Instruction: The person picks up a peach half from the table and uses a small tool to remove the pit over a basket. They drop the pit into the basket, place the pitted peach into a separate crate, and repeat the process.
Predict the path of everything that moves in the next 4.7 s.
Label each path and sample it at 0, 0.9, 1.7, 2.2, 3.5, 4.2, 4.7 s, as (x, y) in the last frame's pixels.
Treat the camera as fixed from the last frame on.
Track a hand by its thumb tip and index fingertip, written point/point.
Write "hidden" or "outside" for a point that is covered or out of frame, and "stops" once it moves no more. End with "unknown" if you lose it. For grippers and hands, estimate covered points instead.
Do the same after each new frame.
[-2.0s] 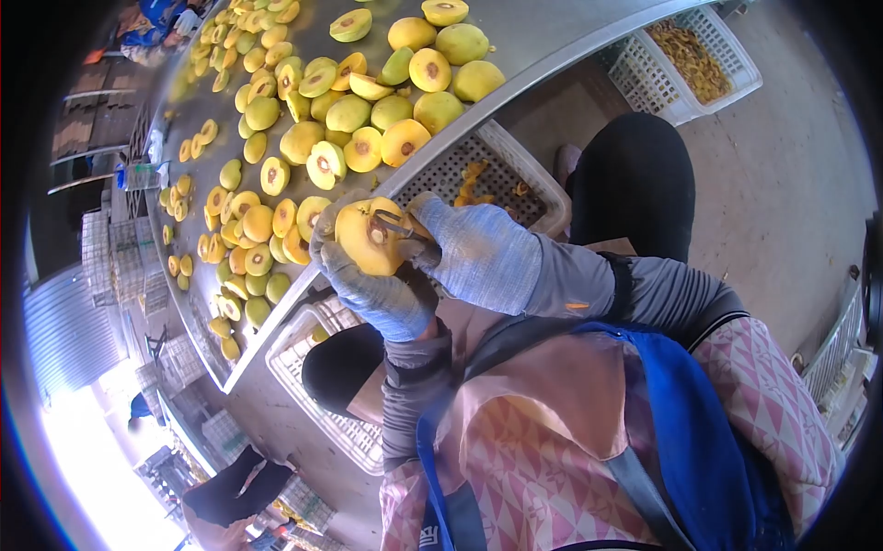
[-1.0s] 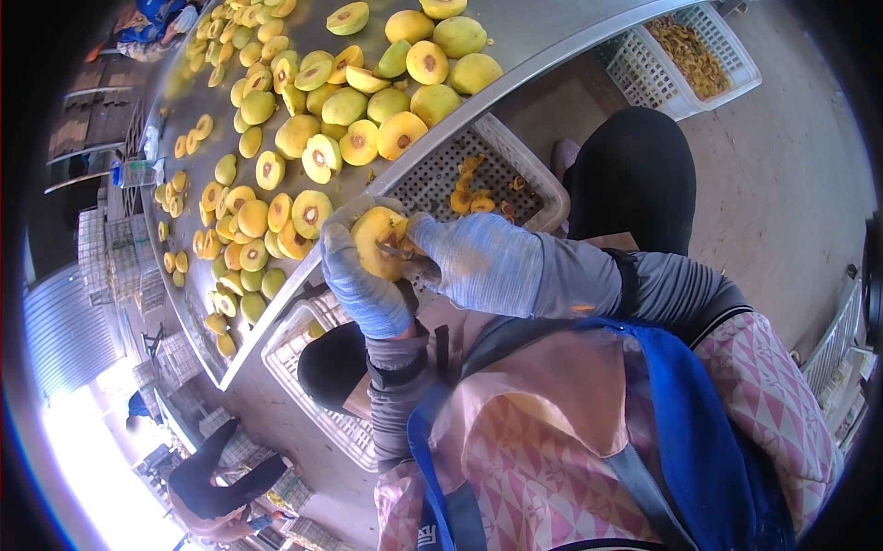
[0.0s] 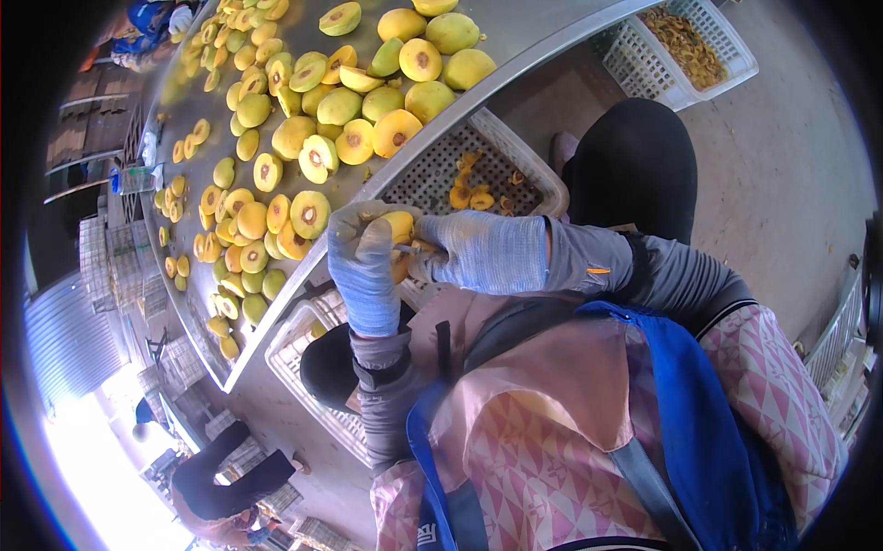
small metal pitting tool: (415, 249) (416, 244) (414, 249) (419, 246) (395, 221) (401, 234) (408, 239)
yellow peach half: (395, 237) (384, 240) (279, 362) hidden hidden hidden hidden
yellow peach half: (268, 171) (268, 171) (268, 171) (268, 171) (372, 211) (382, 220) (386, 219)
left hand: (373, 223)/(379, 198) (387, 229)/(364, 215) (246, 364)/(257, 339) (253, 182)/(234, 169) (342, 202)/(349, 183) (337, 206)/(364, 186) (347, 214)/(367, 190)
right hand: (413, 264)/(420, 249) (415, 265)/(423, 250) (441, 267)/(432, 235) (448, 261)/(448, 239) (406, 247)/(421, 214) (411, 253)/(420, 218) (411, 257)/(414, 238)

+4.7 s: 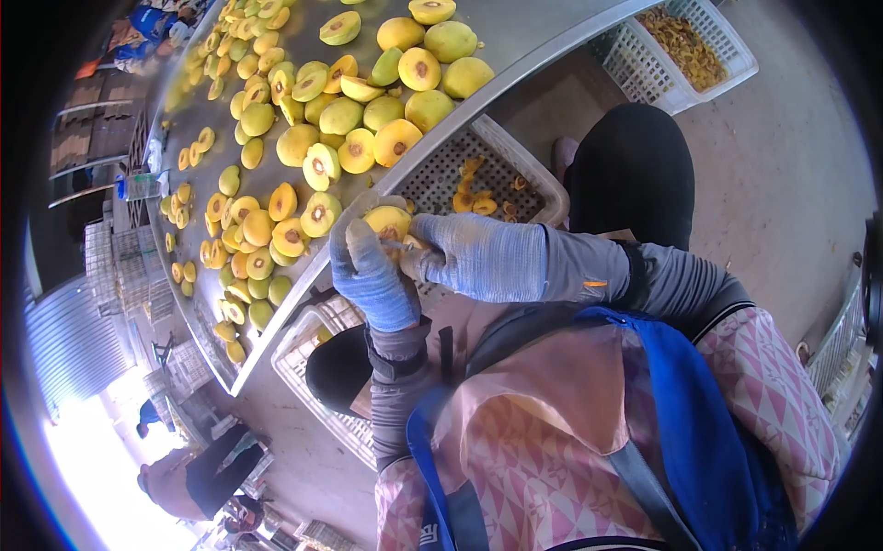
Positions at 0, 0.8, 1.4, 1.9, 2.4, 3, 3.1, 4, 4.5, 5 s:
small metal pitting tool: (408, 248) (416, 249) (437, 252) (432, 223) (430, 231) (410, 226) (411, 232) (431, 253) (436, 257) (439, 253)
yellow peach half: (357, 150) (357, 150) (357, 150) (361, 150) (380, 195) (389, 233) (392, 236) (407, 239) (417, 226) (291, 384)
left hand: (348, 225)/(368, 200) (356, 230)/(370, 208) (268, 357)/(259, 356) (359, 158)/(338, 140) (391, 194)/(374, 180) (331, 229)/(378, 197) (337, 227)/(382, 198) (368, 217)/(394, 209) (403, 213)/(409, 205) (269, 376)/(273, 361)
right hand: (411, 265)/(414, 246) (416, 256)/(412, 252) (454, 251)/(439, 229) (457, 224)/(457, 212) (458, 223)/(465, 207) (424, 253)/(434, 220) (426, 256)/(434, 221) (432, 270)/(432, 244) (435, 242)/(426, 249) (458, 262)/(444, 236)

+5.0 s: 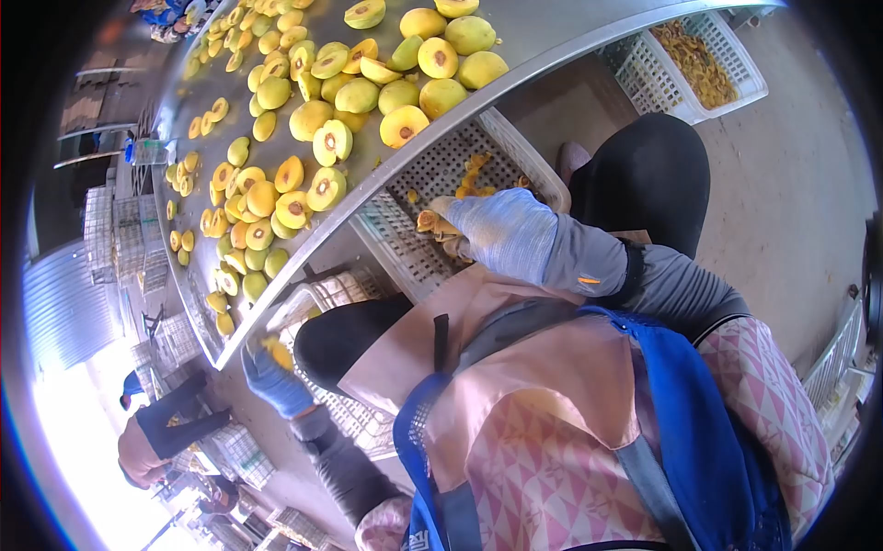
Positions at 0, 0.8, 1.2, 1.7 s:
small metal pitting tool: (440, 233) (459, 163) (451, 131) (415, 180)
yellow peach half: (437, 58) (446, 51) (423, 123) (393, 181)
left hand: (257, 343)/(263, 330) (449, 65)/(433, 47) (418, 106)/(419, 89) (363, 169)/(378, 148)
right hand: (458, 243)/(446, 217) (474, 185)/(486, 163) (461, 161)/(478, 140) (424, 208)/(438, 182)

